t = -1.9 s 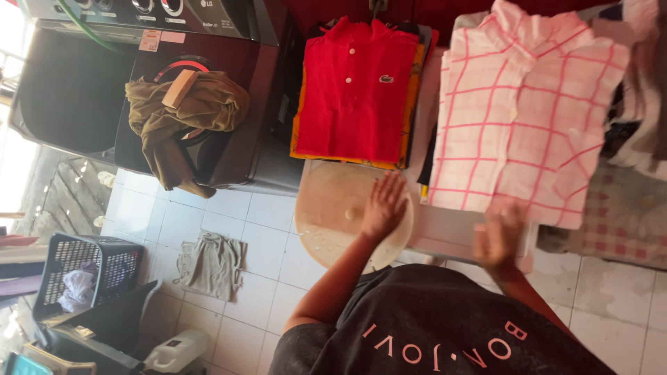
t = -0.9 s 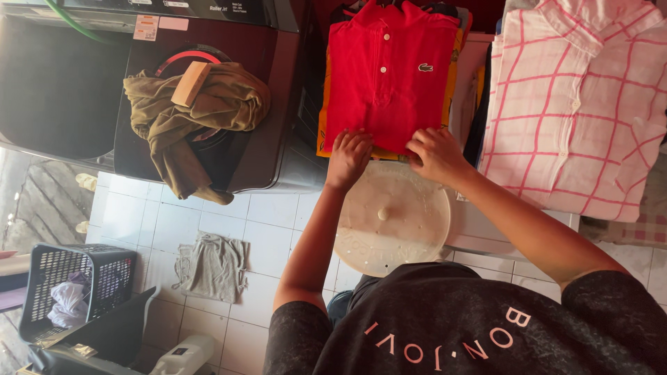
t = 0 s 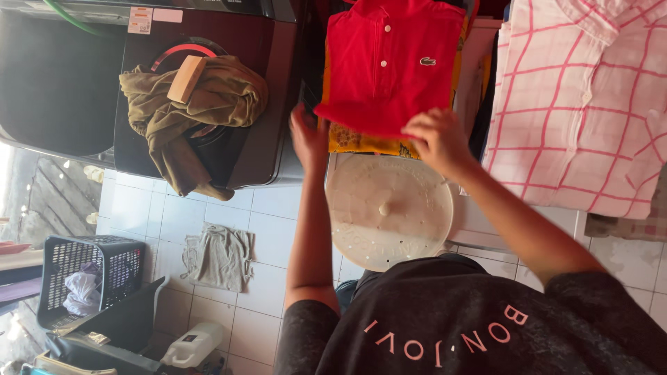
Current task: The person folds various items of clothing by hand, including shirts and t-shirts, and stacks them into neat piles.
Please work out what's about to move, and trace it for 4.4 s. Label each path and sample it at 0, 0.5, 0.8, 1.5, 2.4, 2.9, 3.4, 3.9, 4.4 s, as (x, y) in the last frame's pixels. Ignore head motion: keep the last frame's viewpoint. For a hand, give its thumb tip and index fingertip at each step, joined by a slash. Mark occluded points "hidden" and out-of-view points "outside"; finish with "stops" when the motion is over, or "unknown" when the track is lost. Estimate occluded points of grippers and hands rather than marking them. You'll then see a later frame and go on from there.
red polo shirt: (388, 71) (389, 70) (422, 136) (621, 101) (597, 109) stops
orange floral cloth: (370, 144) (370, 144) (370, 144) (370, 144) (370, 144) (419, 147) (404, 181) (408, 208) (420, 186)
left hand: (327, 116)/(303, 107) (351, 99)/(354, 78) (385, 155)/(381, 107) (525, 160)/(529, 103) (421, 141)/(437, 128) (432, 203)/(441, 178) (362, 179)/(381, 164) (363, 181)/(390, 171) (325, 185)/(346, 169)
right hand: (413, 138)/(406, 132) (430, 126)/(440, 114) (488, 132)/(462, 124) outside (590, 176)/(600, 168) (471, 122)/(441, 121) (435, 198)/(425, 178) (391, 202)/(401, 178) (503, 137)/(482, 127)

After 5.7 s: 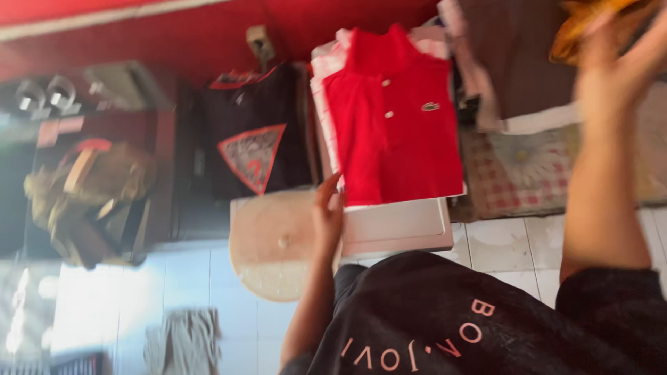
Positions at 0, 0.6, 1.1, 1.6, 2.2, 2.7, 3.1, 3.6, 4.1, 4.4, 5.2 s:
orange floral cloth: (594, 26) hidden hidden hidden hidden hidden (635, 48) (635, 48) (635, 48) (635, 48) hidden
black Guess t-shirt: (255, 135) (255, 135) (255, 135) (247, 140) (247, 183) (299, 279) (404, 225) (416, 100) (414, 126) (406, 135) (405, 132)
left hand: (341, 190)/(337, 174) (364, 208)/(352, 184) (243, 209)/(242, 208) (212, 197)/(215, 200) (209, 235)/(223, 213) (286, 317)/(293, 294) (316, 262)/(325, 242) (331, 172)/(328, 164) (352, 167)/(356, 169) (345, 173)/(345, 168) (345, 119)/(342, 106)
right hand: (605, 34)/(650, 7) (374, 183)/(369, 169) (314, 190)/(320, 172) (324, 186)/(331, 186) (325, 180)/(315, 188) (357, 243)/(348, 250) (491, 163)/(483, 156) (492, 113)/(492, 93) (468, 148)/(466, 135) (459, 153)/(465, 126) (455, 98)/(457, 78)

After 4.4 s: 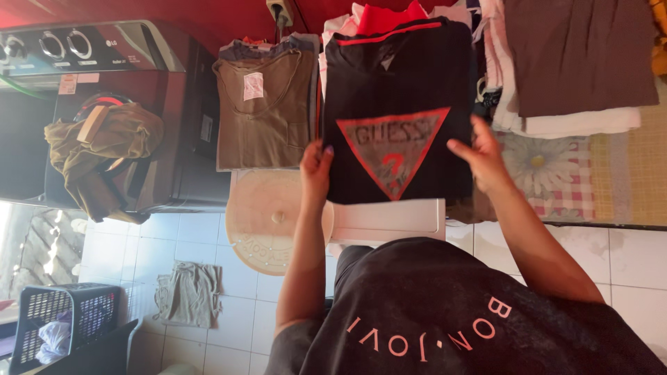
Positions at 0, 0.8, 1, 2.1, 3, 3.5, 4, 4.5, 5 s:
black Guess t-shirt: (398, 117) (397, 113) (396, 115) (390, 112) (396, 112) (399, 113) (403, 110) (398, 95) (406, 108)
left hand: (333, 150)/(333, 145) (337, 93)/(336, 80) (334, 116)/(329, 107) (433, 174)/(422, 138) (452, 179)/(444, 144) (468, 187)/(463, 150) (467, 189)/(465, 153) (452, 174)/(446, 138) (341, 178)/(335, 180)
right hand: (451, 142)/(462, 114) (452, 82)/(458, 59) (455, 98)/(461, 82) (408, 69)/(413, 65) (460, 3)/(458, 12) (461, 26)/(466, 20) (479, 9)/(476, 9) (444, 47)/(451, 12) (353, 64)/(365, 53)

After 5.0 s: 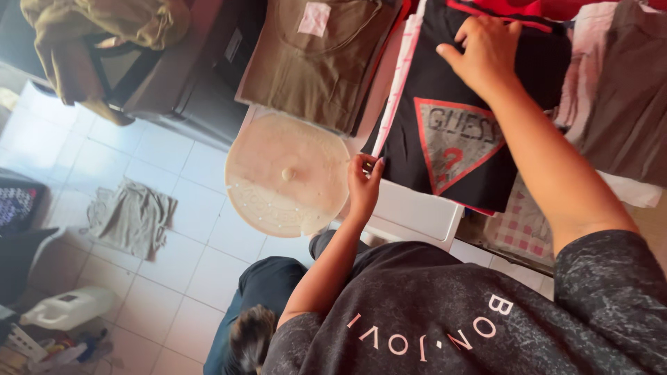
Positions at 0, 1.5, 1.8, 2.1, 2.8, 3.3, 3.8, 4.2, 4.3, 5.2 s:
left hand: (382, 160)/(373, 160) (379, 170)/(373, 170) (372, 169)/(369, 171) (373, 169)/(372, 173) (376, 171)/(374, 176) (378, 166)/(368, 155) (442, 158)/(426, 118) (394, 156)/(390, 136) (371, 168)/(366, 159) (400, 147)/(395, 124)

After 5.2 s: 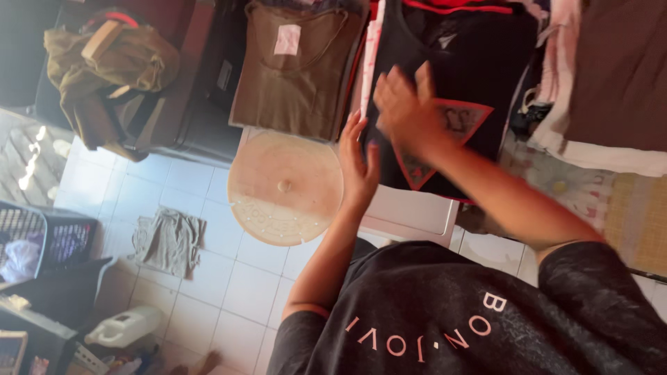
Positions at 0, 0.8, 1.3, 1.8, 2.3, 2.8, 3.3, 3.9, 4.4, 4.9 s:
olive green scoop-neck t-shirt: (292, 73) (292, 73) (292, 73) (292, 73) (296, 76) (297, 80) (279, 76) (483, 72) (457, 118) (453, 132)
left hand: (371, 144)/(363, 123) (395, 134)/(392, 100) (372, 164)/(372, 137) (268, 131)/(255, 118) (247, 123)/(238, 121) (245, 120)/(244, 120) (204, 94)/(215, 81) (314, 80)/(327, 53) (376, 158)/(377, 152) (388, 150)/(390, 136)
right hand: (381, 122)/(380, 94) (451, 144)/(466, 112) (472, 181)/(488, 156) (338, 163)/(331, 153) (334, 147)/(342, 136) (337, 143)/(344, 143) (337, 112)/(339, 105) (608, 108)/(623, 34) (523, 181)/(521, 169) (508, 171)/(518, 147)

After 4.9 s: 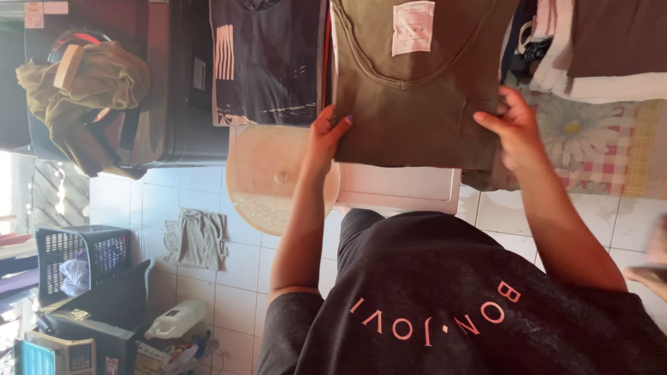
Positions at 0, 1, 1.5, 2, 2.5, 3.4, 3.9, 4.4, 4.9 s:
olive green scoop-neck t-shirt: (417, 83) (426, 73) (426, 73) (426, 73) (426, 73) hidden hidden hidden hidden
navy t-shirt with white stripes: (266, 63) (266, 63) (266, 63) (266, 63) (271, 55) (356, 90) (406, 70) stops
left hand: (350, 118)/(350, 103) (386, 109)/(359, 68) (315, 151)/(306, 129) (225, 118)/(215, 112) (236, 114)/(226, 111) (203, 138)/(197, 121) (349, 148)/(344, 144) (442, 132)/(430, 89) (444, 127)/(432, 85)
right hand: (478, 116)/(487, 86) (429, 99)/(457, 54) (380, 131)/(380, 117) (304, 121)/(312, 103) (310, 110)/(317, 107) (504, 139)/(492, 74) (479, 131)/(483, 115) (423, 3)/outside outside

